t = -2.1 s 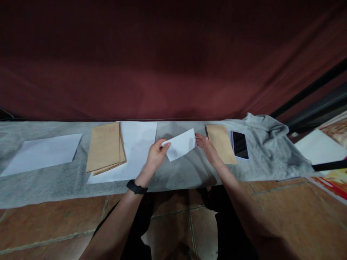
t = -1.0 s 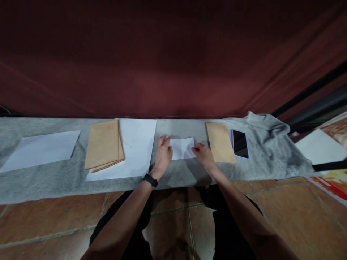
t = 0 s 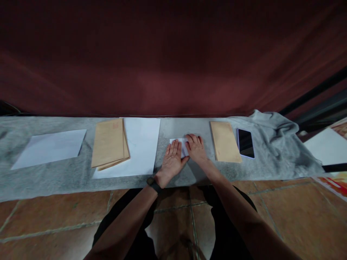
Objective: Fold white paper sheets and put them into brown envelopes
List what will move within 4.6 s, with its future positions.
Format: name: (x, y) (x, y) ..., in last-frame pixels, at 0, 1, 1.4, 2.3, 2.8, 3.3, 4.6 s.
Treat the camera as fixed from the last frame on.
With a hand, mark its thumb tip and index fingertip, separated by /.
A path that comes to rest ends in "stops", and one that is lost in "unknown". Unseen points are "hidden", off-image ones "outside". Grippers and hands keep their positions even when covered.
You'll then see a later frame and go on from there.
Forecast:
left hand: (187, 157)/(181, 144) (180, 152)/(178, 141) (179, 152)/(172, 141) (192, 166)/(192, 152) (187, 162)/(183, 149) (180, 153)/(172, 143) (181, 151)/(174, 140)
right hand: (187, 143)/(186, 136) (183, 150)/(188, 140) (189, 152)/(195, 141) (187, 156)/(189, 145) (190, 158)/(193, 145) (193, 155)/(197, 144) (189, 151)/(196, 140)

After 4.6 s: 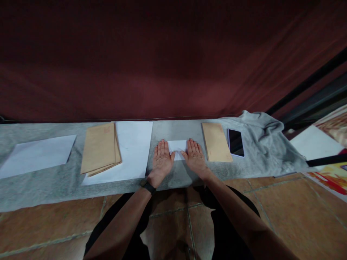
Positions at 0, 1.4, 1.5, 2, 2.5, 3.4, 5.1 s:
left hand: (173, 153)/(166, 143) (173, 159)/(166, 148) (174, 158)/(169, 148) (187, 156)/(180, 145) (177, 152)/(171, 142) (172, 153)/(166, 143) unknown
right hand: (182, 153)/(188, 141) (183, 161)/(188, 148) (183, 161)/(188, 148) (187, 160)/(188, 148) (186, 156)/(188, 146) (177, 152)/(183, 141) (171, 166)/(179, 147)

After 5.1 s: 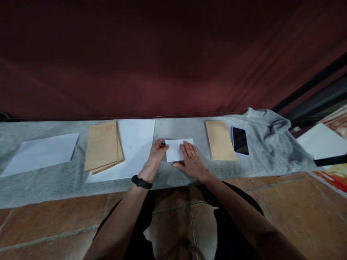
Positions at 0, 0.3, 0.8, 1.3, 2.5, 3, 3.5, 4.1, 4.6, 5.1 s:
folded white paper sheet: (179, 150) (184, 143) (183, 143) (180, 146) stops
right hand: (174, 164)/(182, 146) (184, 148)/(181, 141) (192, 143)/(193, 143) (191, 149)/(191, 154) (182, 152)/(184, 142) (185, 152)/(191, 140) (187, 158)/(186, 148) (188, 168)/(190, 154) (196, 165)/(194, 153) (189, 156)/(187, 147)

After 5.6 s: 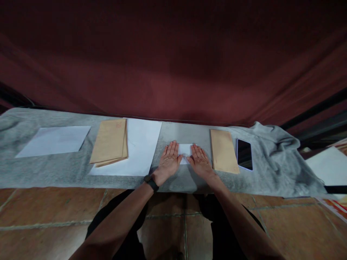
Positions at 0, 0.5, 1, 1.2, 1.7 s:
left hand: (180, 156)/(178, 145) (180, 161)/(179, 150) (179, 163)/(176, 150) (176, 159)/(174, 148) (176, 150)/(174, 145)
right hand: (189, 158)/(191, 147) (188, 154)/(189, 145) (184, 157)/(187, 146) (186, 157)/(190, 145) (179, 164)/(186, 150)

